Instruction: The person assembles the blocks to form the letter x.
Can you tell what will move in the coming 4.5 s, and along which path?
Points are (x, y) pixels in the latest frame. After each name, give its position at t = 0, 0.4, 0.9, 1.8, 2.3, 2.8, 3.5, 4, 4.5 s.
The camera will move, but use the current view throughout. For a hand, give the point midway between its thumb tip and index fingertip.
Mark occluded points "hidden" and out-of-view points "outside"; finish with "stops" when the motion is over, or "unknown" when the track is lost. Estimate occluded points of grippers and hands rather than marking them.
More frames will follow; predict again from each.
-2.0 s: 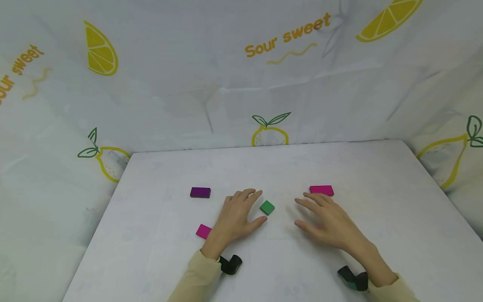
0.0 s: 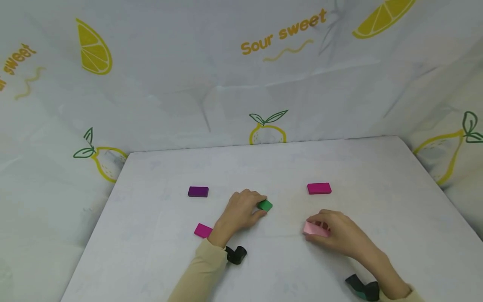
light pink rectangular block: (316, 229) (300, 226) (286, 221) (279, 215) stops
right hand: (313, 233) (299, 229) (286, 223) (280, 218) (278, 216) (277, 214) (277, 213) (276, 210) (276, 209)

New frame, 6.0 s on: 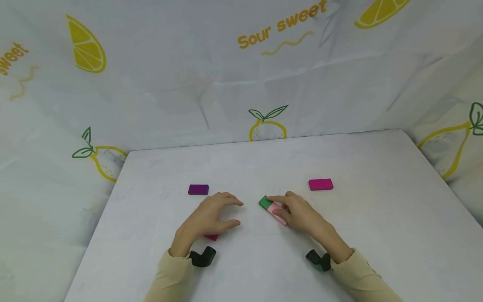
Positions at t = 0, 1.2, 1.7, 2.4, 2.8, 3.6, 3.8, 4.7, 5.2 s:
magenta rectangular block: (211, 237) (211, 237) (209, 232) (209, 228) (215, 225) (234, 222) (239, 220) (255, 214) (256, 213)
left hand: (246, 216) (217, 234) (216, 236) (218, 233) (225, 228) (243, 223) (249, 221) (264, 215) (265, 214)

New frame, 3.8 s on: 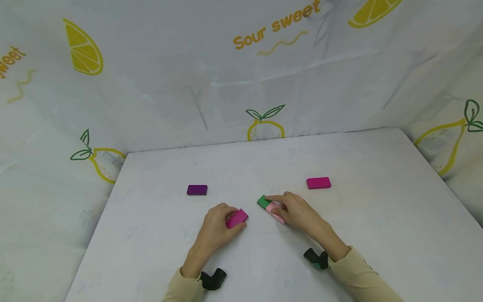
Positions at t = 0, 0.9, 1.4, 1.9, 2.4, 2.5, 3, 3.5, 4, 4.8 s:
magenta rectangular block: (237, 219) (252, 213) (254, 212) (254, 211) (255, 212) (255, 212) (255, 211) (255, 211) (258, 211) (261, 210)
left hand: (247, 220) (262, 214) (264, 213) (264, 213) (265, 212) (265, 212) (264, 213) (265, 211) (272, 206) (275, 205)

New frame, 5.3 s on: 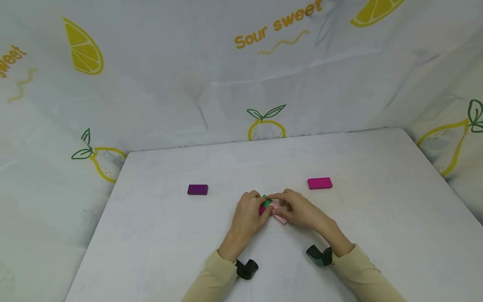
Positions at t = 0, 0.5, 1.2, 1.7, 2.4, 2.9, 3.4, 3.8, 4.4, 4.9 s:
hot pink rectangular block: (320, 183) (320, 183) (320, 183) (320, 183) (319, 183) (318, 184) (311, 184) (303, 185) (287, 188) (276, 192)
right hand: (276, 206) (286, 199) (314, 185) (319, 185) (318, 186) (318, 187) (311, 188) (303, 189) (289, 192) (279, 195)

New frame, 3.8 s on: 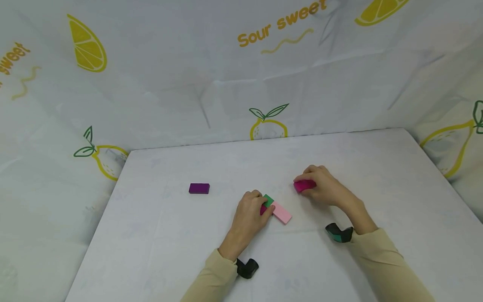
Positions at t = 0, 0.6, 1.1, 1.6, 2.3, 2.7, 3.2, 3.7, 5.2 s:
hot pink rectangular block: (305, 185) (289, 188) (278, 192) (275, 193) stops
right hand: (305, 189) (291, 192) (281, 195) (279, 196) (278, 197) (278, 197) (278, 196) (277, 196) (277, 203)

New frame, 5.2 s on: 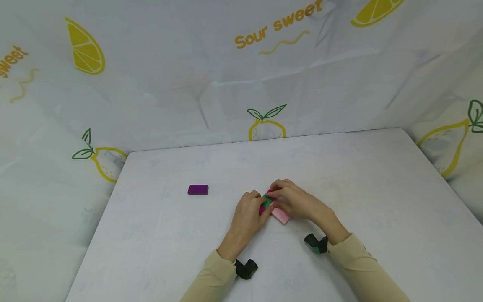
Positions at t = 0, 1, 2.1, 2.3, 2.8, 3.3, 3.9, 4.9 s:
left hand: (276, 206) (276, 205) (270, 202) (260, 199) (243, 197) (220, 190) (212, 191) (209, 191)

